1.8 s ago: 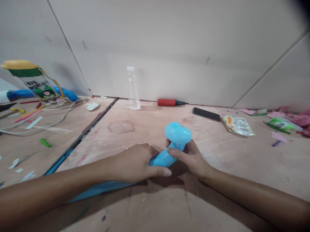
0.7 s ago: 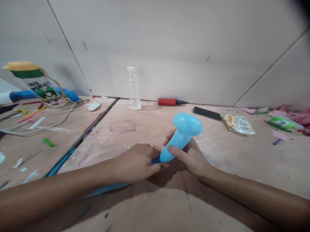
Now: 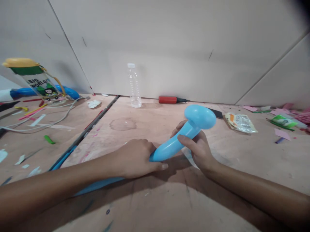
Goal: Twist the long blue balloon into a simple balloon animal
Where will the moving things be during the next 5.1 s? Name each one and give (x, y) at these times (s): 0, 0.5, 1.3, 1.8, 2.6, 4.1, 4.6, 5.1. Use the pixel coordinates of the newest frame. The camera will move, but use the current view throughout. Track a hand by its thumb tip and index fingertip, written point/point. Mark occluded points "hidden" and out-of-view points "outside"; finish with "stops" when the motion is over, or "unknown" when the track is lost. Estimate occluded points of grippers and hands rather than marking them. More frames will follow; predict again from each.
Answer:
long light blue balloon: (164, 152) (163, 145) (163, 152) (163, 153) (166, 160) (166, 163) (166, 168) (165, 157)
left hand: (167, 165)/(154, 166) (173, 157)/(167, 125) (161, 158)/(165, 148) (161, 156)/(161, 144) (162, 168)/(164, 158) (166, 173)/(172, 155) (165, 175)/(178, 161) (162, 166)/(173, 152)
right hand: (177, 135)/(179, 132) (170, 149)/(167, 141) (176, 160)/(162, 137) (174, 161)/(163, 141) (172, 165)/(167, 153) (174, 167)/(173, 161) (175, 153)/(164, 161) (183, 171)/(174, 149)

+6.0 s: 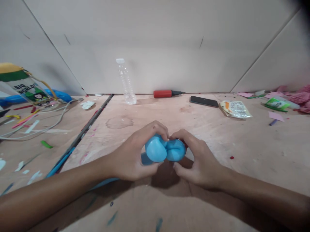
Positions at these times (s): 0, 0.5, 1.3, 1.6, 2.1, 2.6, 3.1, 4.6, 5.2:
long light blue balloon: (161, 151) (161, 150) (158, 170) (163, 169) (167, 155) (169, 160) (161, 154) (161, 155) (164, 154)
left hand: (162, 162)/(170, 144) (171, 168)/(166, 141) (169, 145)/(166, 139) (174, 162)/(168, 144) (168, 168)/(166, 163) (168, 173)/(164, 168) (167, 164)/(164, 132) (161, 162)/(167, 155) (158, 156)/(165, 150)
right hand: (177, 163)/(171, 144) (180, 161)/(170, 146) (175, 158)/(169, 139) (173, 151)/(175, 132) (175, 151)/(172, 135) (171, 152)/(173, 145) (173, 163)/(162, 136) (178, 164)/(167, 146) (179, 159)/(168, 147)

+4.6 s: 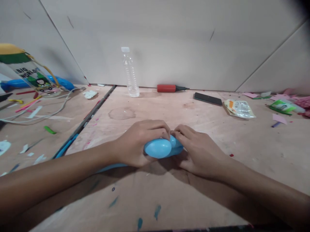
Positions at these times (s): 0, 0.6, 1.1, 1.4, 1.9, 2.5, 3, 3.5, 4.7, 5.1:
long light blue balloon: (162, 148) (165, 147) (160, 149) (159, 146) (120, 158) (157, 153) (167, 152) (166, 149) (167, 154) (166, 150)
left hand: (163, 154)/(170, 148) (159, 148)/(167, 143) (159, 148)/(166, 141) (162, 148)/(164, 142) (162, 168)/(175, 163) (168, 162)/(162, 146) (157, 160)/(158, 158) (147, 156)/(148, 157) (153, 157)/(174, 154) (149, 149)/(172, 151)
right hand: (179, 157)/(169, 140) (180, 153)/(170, 141) (174, 154)/(167, 133) (176, 150)/(168, 136) (178, 161)/(182, 167) (177, 155)/(173, 137) (174, 150)/(173, 141) (183, 130)/(186, 131) (183, 152)/(170, 140) (181, 158)/(167, 140)

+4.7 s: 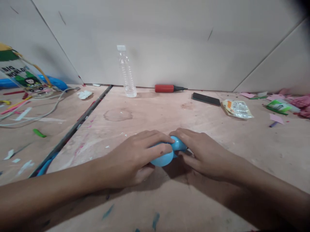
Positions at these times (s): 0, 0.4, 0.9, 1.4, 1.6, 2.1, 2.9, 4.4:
long light blue balloon: (166, 157) (164, 152) (170, 156) (162, 154) (160, 156) (162, 157) (166, 173) (158, 131)
left hand: (151, 161)/(173, 157) (147, 153)/(171, 154) (156, 156)/(179, 153) (151, 157)/(170, 148) (149, 159)/(167, 151) (157, 160)/(167, 153) (166, 179)/(177, 179) (160, 153)/(164, 138)
right hand: (183, 155)/(169, 142) (180, 160)/(165, 142) (182, 149)/(171, 143) (184, 162)/(166, 138) (184, 157)/(163, 136) (178, 157)/(163, 139) (179, 164)/(178, 171) (172, 133)/(167, 135)

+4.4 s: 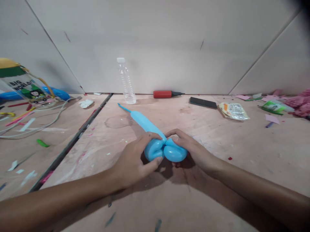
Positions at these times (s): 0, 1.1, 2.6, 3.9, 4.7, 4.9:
long light blue balloon: (157, 137) (155, 142) (170, 143) (161, 134) (156, 134) (156, 134)
left hand: (160, 158)/(163, 143) (159, 157)/(160, 144) (155, 148)/(151, 138) (163, 145)/(164, 143) (159, 145)/(159, 146) (159, 144)/(159, 147)
right hand: (170, 137)/(166, 140) (178, 160)/(167, 135) (175, 147)/(182, 143) (178, 187)/(155, 179) (175, 184)/(150, 175) (170, 189)/(149, 176)

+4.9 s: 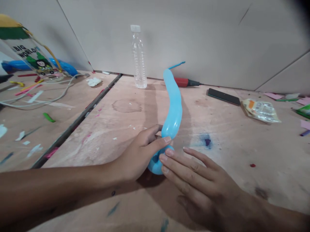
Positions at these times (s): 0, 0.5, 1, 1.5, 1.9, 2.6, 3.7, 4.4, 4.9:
long light blue balloon: (171, 126) (175, 127) (185, 126) (182, 133) (192, 148) (235, 163) (178, 164) (164, 180) (154, 171)
left hand: (175, 138)/(173, 140) (177, 141)/(172, 145) (180, 148)/(185, 143) (181, 160)/(192, 151) outside/(190, 186) unknown
right hand: (182, 190)/(160, 172) (187, 189)/(159, 177) (189, 171)/(174, 148) (196, 163)/(179, 150) (204, 174)/(192, 164) unknown

